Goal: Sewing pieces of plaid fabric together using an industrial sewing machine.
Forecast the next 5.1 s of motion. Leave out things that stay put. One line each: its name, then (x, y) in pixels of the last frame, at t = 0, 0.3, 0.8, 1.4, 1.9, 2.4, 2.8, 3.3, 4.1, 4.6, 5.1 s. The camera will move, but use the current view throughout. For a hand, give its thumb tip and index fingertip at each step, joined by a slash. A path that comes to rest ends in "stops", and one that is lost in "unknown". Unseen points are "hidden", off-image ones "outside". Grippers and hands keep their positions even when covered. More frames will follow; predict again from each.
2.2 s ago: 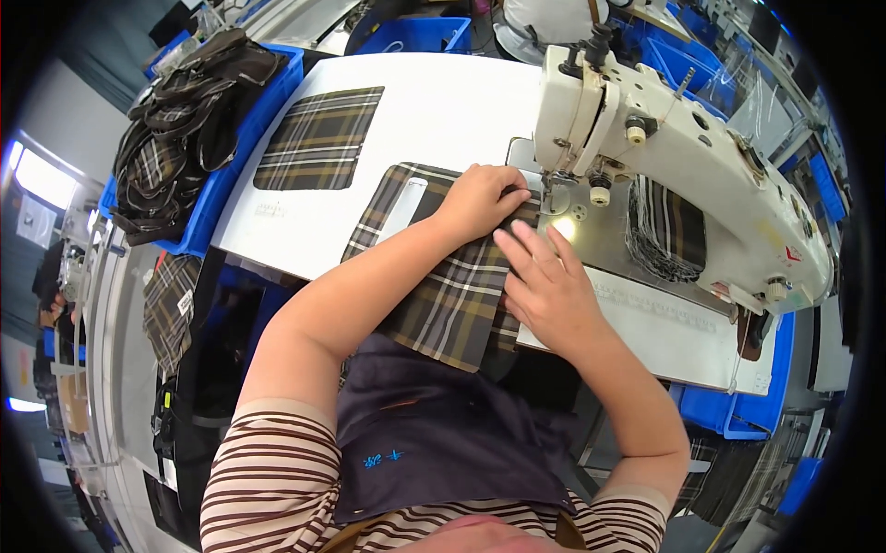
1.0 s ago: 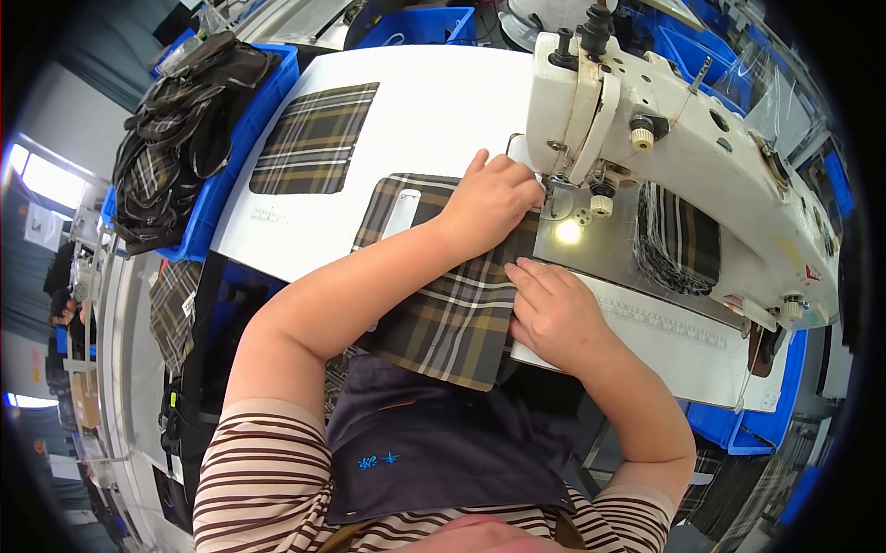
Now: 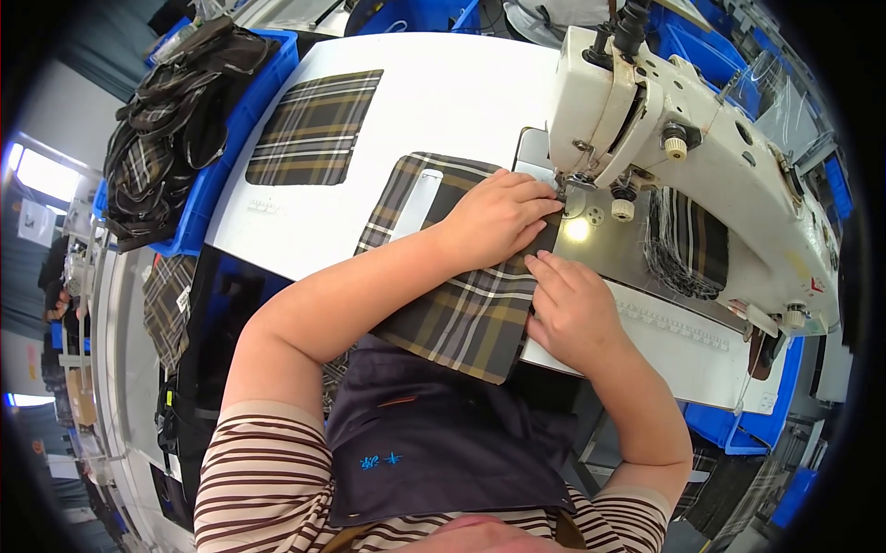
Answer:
plaid fabric panel with white strip: (457, 274) (456, 274) (458, 259) (460, 257) (460, 258) (458, 258) (457, 261) (459, 245) (469, 194) (475, 162) (481, 135)
left hand: (540, 224)/(557, 206) (538, 227)/(555, 207) (469, 365)/(502, 335) (474, 364)/(493, 362) (474, 363)/(493, 360) (481, 361)/(489, 357) (486, 360)/(494, 351) (511, 325)/(536, 286) (528, 257)/(550, 220) (537, 218)/(538, 192) (545, 184)/(550, 157)
right hand: (532, 316)/(537, 292) (537, 319)/(539, 292) (503, 389)/(520, 385) (492, 365)/(479, 370) (487, 365)/(477, 362) (488, 378)/(493, 371) (512, 374)/(512, 366) (514, 378)/(514, 366) (541, 309)/(541, 304) (554, 274)/(553, 265) (549, 259)/(562, 226)

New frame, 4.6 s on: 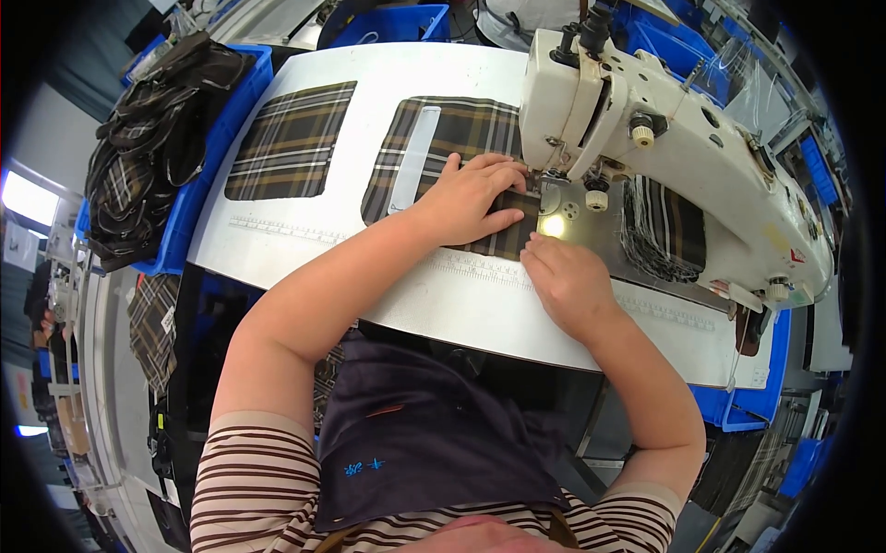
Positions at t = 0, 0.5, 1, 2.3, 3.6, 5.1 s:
plaid fabric panel with white strip: (451, 166) (456, 139) (455, 121) (437, 128) (668, 461) (685, 467)
left hand: (515, 217)/(514, 191) (520, 183)/(524, 157) (518, 157)/(525, 138) (506, 154)/(497, 119) (299, 150)/(291, 149) (287, 143)/(289, 146)
right hand: (535, 270)/(533, 261) (528, 256)/(539, 223) (526, 257)/(542, 216) (449, 391)/(449, 369) (672, 498)/(677, 502) (509, 358)/(499, 347)

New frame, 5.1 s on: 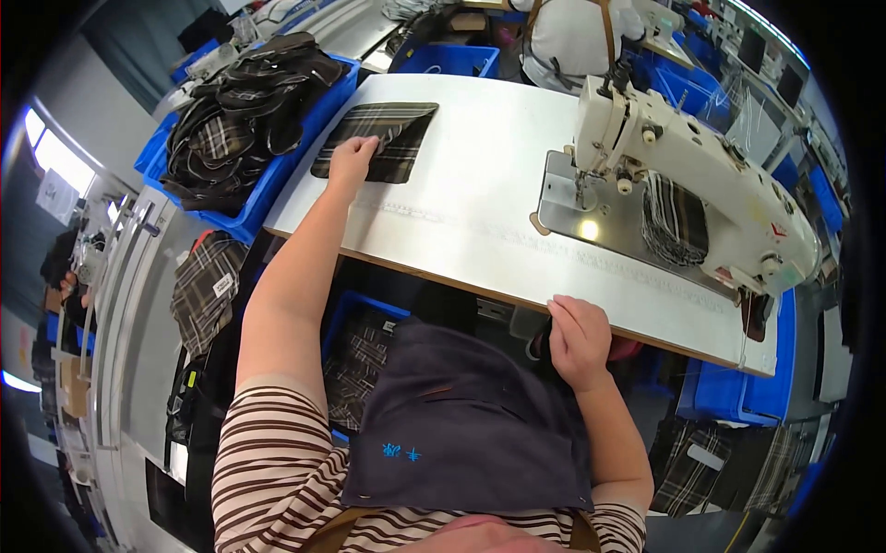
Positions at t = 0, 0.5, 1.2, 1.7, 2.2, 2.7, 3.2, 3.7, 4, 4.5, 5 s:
plain plaid fabric panel: (379, 133) (469, 216) (486, 227) (489, 230) (528, 317) (523, 305) (544, 293) stops
plaid fabric panel with white strip: (206, 293) (206, 293) (205, 289) (202, 282) (451, 189) (485, 243) (496, 250) (499, 246) stops
left hand: (376, 141)/(375, 145) (519, 274)/(515, 261) (228, 301)/(223, 294) (189, 269)/(191, 270) (350, 109)/(367, 115) (509, 161)/(505, 141) (559, 214)/(554, 198) (544, 212)/(575, 224) (543, 212)/(575, 221) (555, 199)/(550, 200) (553, 203)/(546, 196)
right hand: (560, 320)/(555, 305) (530, 233)/(530, 215) (535, 253)/(537, 230) (535, 254)/(537, 231) (523, 262)/(526, 234) (526, 280)/(530, 259) (553, 282)/(561, 263) (550, 280)/(553, 267) (553, 281)/(554, 273) (552, 277)/(553, 259) (553, 279)/(555, 263)

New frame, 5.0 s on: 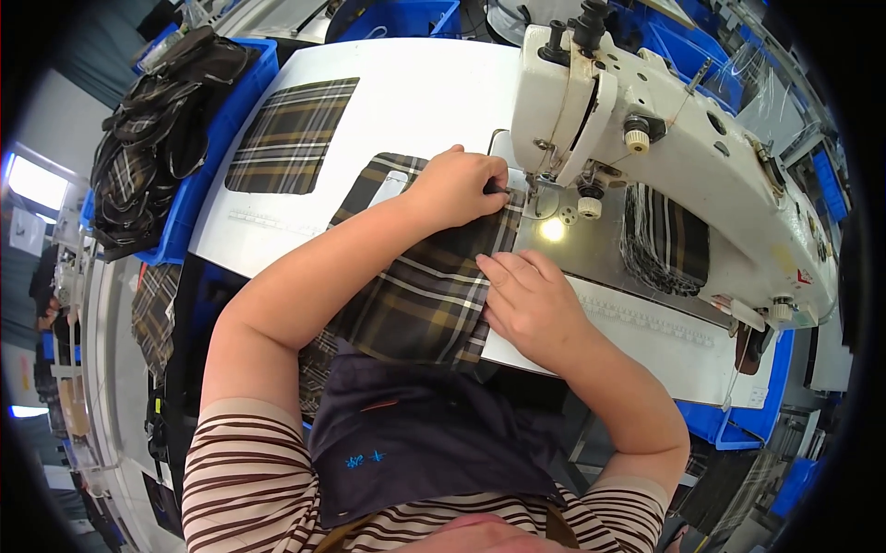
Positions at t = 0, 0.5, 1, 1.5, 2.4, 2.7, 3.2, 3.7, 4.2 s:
left hand: (501, 200)/(492, 191) (503, 192)/(494, 186) (505, 195)/(508, 192) (509, 232)/(526, 206) (500, 264)/(514, 239) (443, 377)/(474, 332) (441, 365)/(462, 364) (449, 368)/(462, 365) (452, 360)/(460, 363)
right hand: (491, 309)/(494, 290) (496, 311)/(500, 289) (494, 313)/(500, 289) (503, 315)/(509, 290) (502, 332)/(507, 309) (466, 389)/(470, 374) (456, 364)/(446, 373) (458, 368)/(444, 376) (488, 379)/(494, 373)

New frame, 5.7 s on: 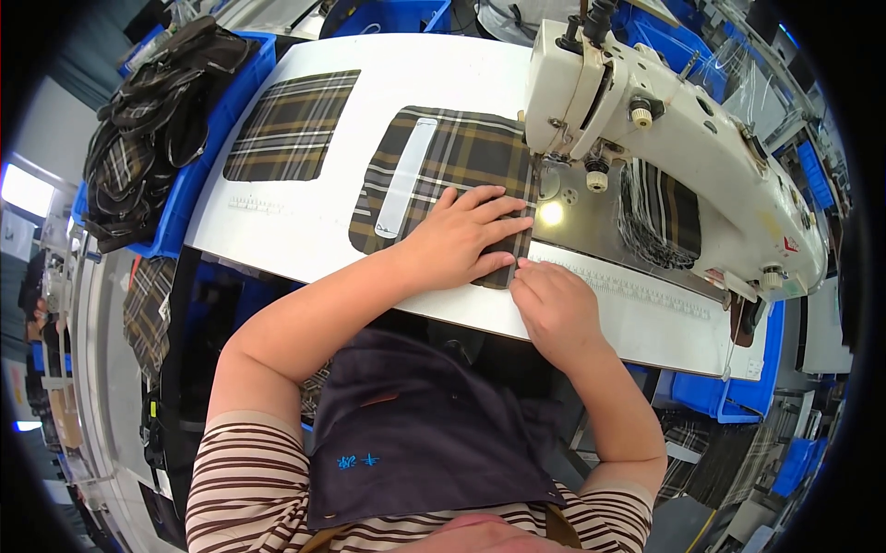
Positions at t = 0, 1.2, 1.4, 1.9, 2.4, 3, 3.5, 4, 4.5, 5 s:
plaid fabric panel with white strip: (446, 191) (458, 128) (458, 120) (458, 119) (464, 118) (422, 153) (509, 324) (690, 448) (664, 459) (675, 466)
plain plaid fabric panel: (289, 127) (289, 127) (289, 127) (289, 127) (289, 127) (289, 127) (289, 127) (289, 127) (320, 118) (300, 128)
left hand: (506, 260)/(527, 223) (520, 173)/(525, 145) (520, 161)/(525, 140) (519, 158)/(526, 136) (522, 149)/(526, 127) (467, 183)/(470, 146) (344, 181)/(344, 156) (294, 138)/(293, 132) (293, 138)/(290, 134) (320, 132)/(322, 132)
right hand: (522, 294)/(521, 288) (532, 238)/(540, 206) (531, 237)/(541, 204) (533, 238)/(541, 209) (534, 257)/(537, 230) (458, 359)/(457, 339) (526, 364)/(538, 335) (689, 466)/(689, 458) (664, 493)/(663, 495) (686, 407)/(706, 397)

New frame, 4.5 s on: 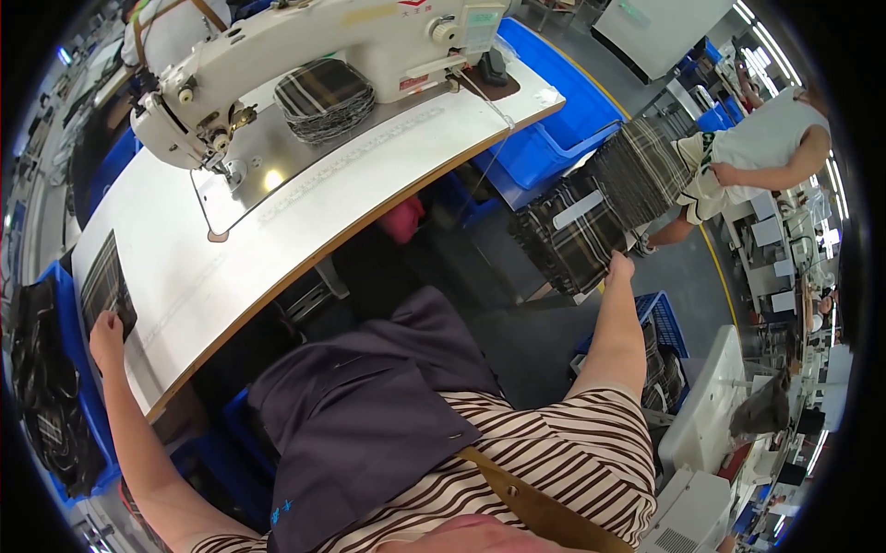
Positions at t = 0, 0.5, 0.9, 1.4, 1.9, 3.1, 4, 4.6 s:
plain plaid fabric panel: (107, 288) (82, 299) (185, 320) (204, 305) (202, 305) (240, 243) (243, 280) (250, 282)
plaid fabric panel with white strip: (158, 526) (158, 526) (158, 526) (158, 526) (159, 533) (222, 295) (210, 292) (214, 288)
left hand: (112, 319)/(110, 319) (108, 295)/(111, 294) (251, 308)/(235, 288) (152, 478)/(138, 478) (141, 521)/(145, 520) (222, 205)/(205, 201) (222, 207)/(212, 205) (224, 206)/(214, 209)
right hand: (613, 246)/(617, 248) (502, 176)/(505, 152) (240, 278)/(224, 256) (255, 271)/(237, 251) (255, 269)/(237, 249) (274, 283)/(267, 270) (263, 267)/(253, 258) (272, 265)/(258, 254)

